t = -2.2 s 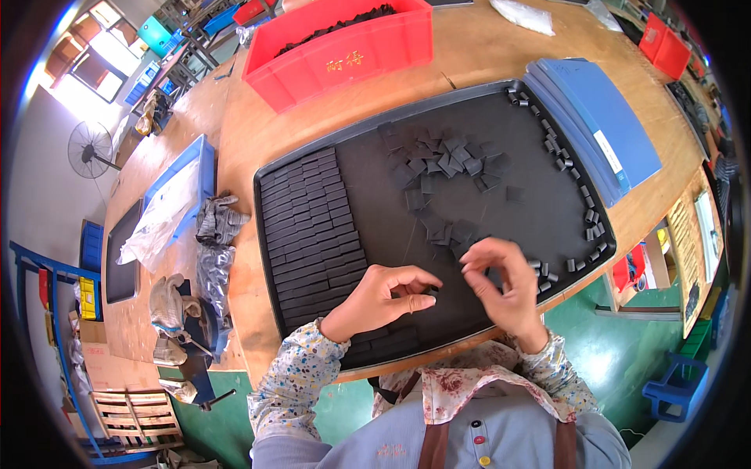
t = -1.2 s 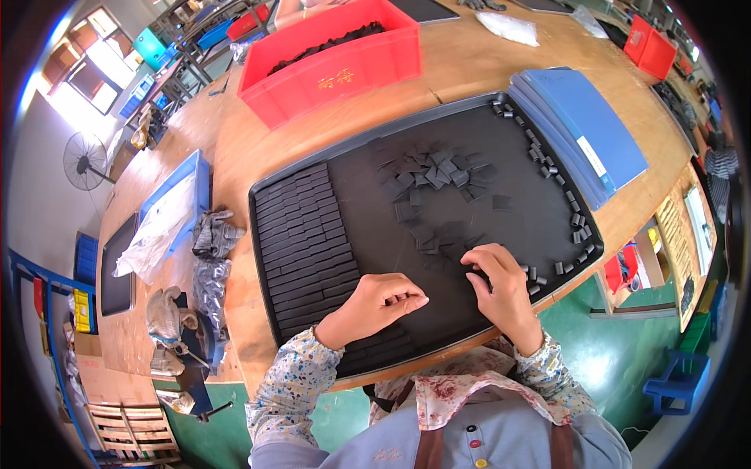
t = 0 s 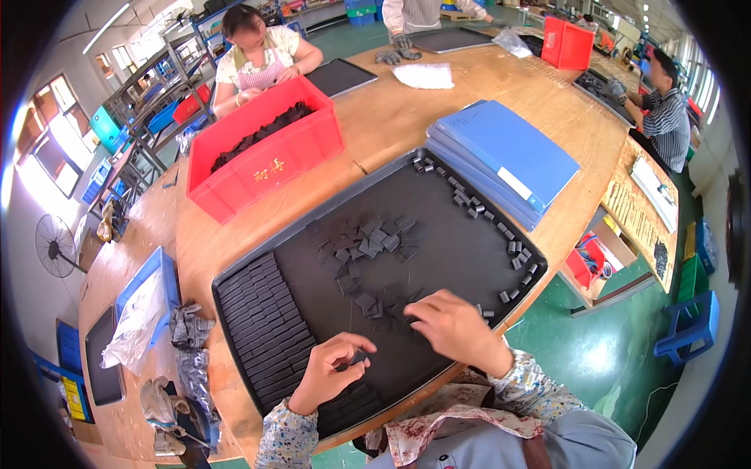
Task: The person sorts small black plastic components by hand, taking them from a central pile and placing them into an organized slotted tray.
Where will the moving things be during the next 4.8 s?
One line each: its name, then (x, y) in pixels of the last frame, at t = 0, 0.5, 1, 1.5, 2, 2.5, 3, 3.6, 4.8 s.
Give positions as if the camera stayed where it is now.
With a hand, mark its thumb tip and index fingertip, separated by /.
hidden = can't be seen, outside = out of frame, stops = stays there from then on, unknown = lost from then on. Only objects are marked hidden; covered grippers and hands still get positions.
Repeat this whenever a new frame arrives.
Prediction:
small stack of black plastic pieces: (351, 360) (364, 358) (355, 354) (358, 356) (361, 357) (366, 364) (364, 364) hidden hidden
left hand: (366, 358)/(352, 364) (371, 363)/(372, 355) (371, 359)/(372, 343) (360, 354)/(359, 350) (371, 363)/(372, 350) (383, 371)/(380, 367) (380, 371)/(382, 368) (378, 366)/(377, 357) (376, 361)/(371, 357)
right hand: (417, 325)/(412, 311) (442, 323)/(438, 310) (445, 317)/(445, 309) (382, 364)/(356, 344) (387, 336)/(389, 323) (378, 361)/(371, 348) (388, 362)/(384, 357) (395, 353)/(386, 335) (432, 312)/(426, 296)

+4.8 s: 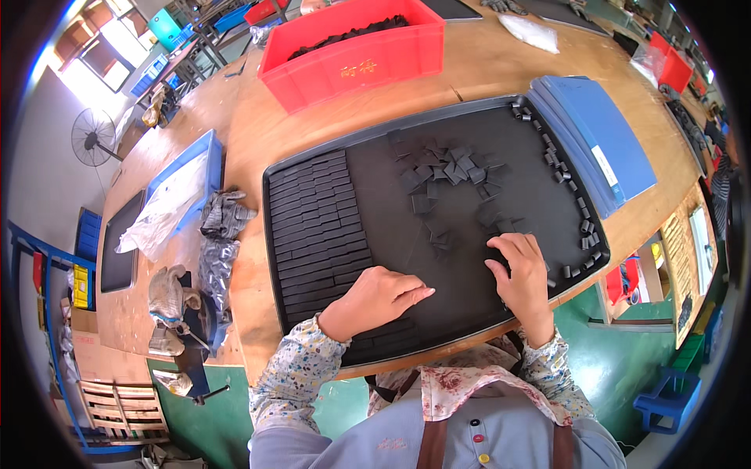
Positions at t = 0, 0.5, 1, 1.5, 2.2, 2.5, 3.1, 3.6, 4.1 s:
left hand: (424, 296)/(418, 291) (426, 303)/(419, 295) (426, 302)/(421, 293) (425, 301)/(427, 281) (429, 301)/(429, 292) (428, 307)/(427, 296) (432, 293)/(428, 280) (430, 307)/(416, 303) (433, 299)/(423, 290)
right hand: (492, 262)/(494, 243) (433, 295)/(433, 280) (532, 263)/(541, 255) (454, 303)/(438, 281) (446, 286)/(446, 276) (437, 292)/(440, 284) (460, 283)/(460, 261) (481, 268)/(488, 247) (485, 267)/(485, 257)

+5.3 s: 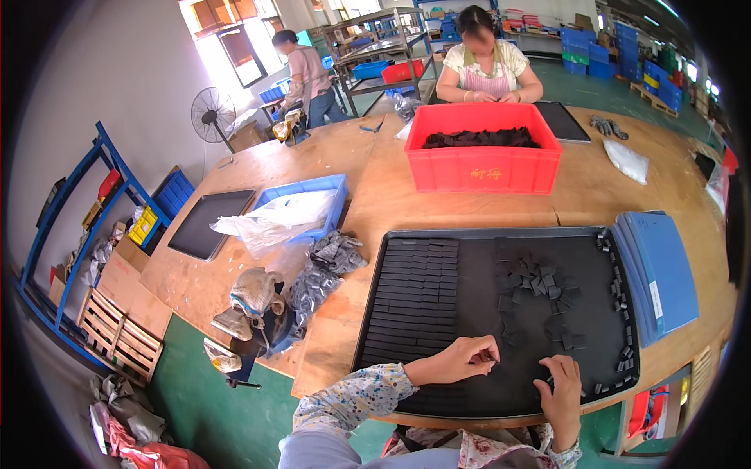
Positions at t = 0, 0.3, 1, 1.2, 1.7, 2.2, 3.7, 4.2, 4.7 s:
small stack of black plastic pieces: (482, 356) (479, 354) (492, 366) (492, 368) (500, 373) (499, 363) hidden hidden (464, 324)
small black plastic piece: hidden (561, 379) (525, 384) (522, 377) (515, 371) hidden hidden hidden hidden
left hand: (493, 365)/(492, 359) (491, 359)/(484, 353) (496, 379)/(495, 369) (497, 379)/(497, 369) (503, 386)/(503, 379) (503, 376)/(504, 364) (506, 387)/(515, 371) (505, 372)/(509, 365) (474, 333)/(469, 325)
right hand: (538, 385)/(546, 363) (549, 387)/(560, 373) (514, 387)/(518, 379) (519, 379)/(527, 371) (517, 370)/(523, 366) (523, 375)/(524, 372) (523, 388)/(527, 373) (535, 378)/(542, 370) (538, 377)/(545, 368)

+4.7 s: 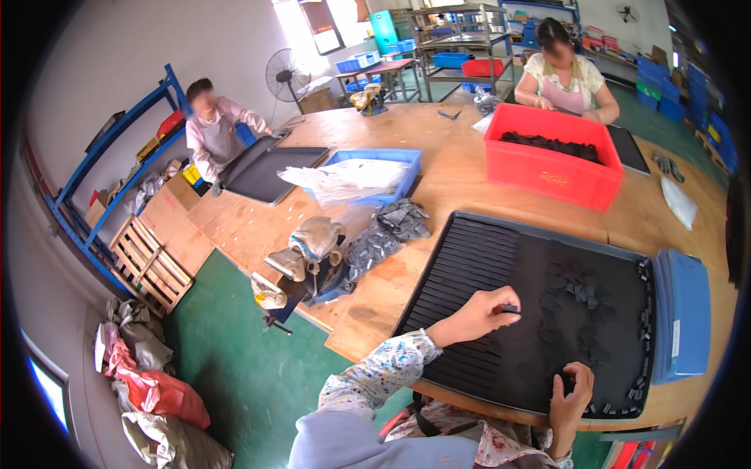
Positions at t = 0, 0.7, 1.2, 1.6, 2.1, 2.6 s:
small stack of black plastic pieces: (508, 310) (509, 334) (519, 325) (508, 318) (491, 308) hidden
left hand: (516, 320)/(512, 312) (519, 346)/(513, 342) (523, 332)/(537, 317) (354, 248)/(349, 244) (494, 314)/(499, 306) (552, 368)/(546, 355)
right hand: (558, 381)/(567, 373) (546, 378)/(555, 376) (546, 374)/(553, 374) (552, 379)/(557, 377) (552, 398)/(563, 384) (579, 378)/(585, 366)

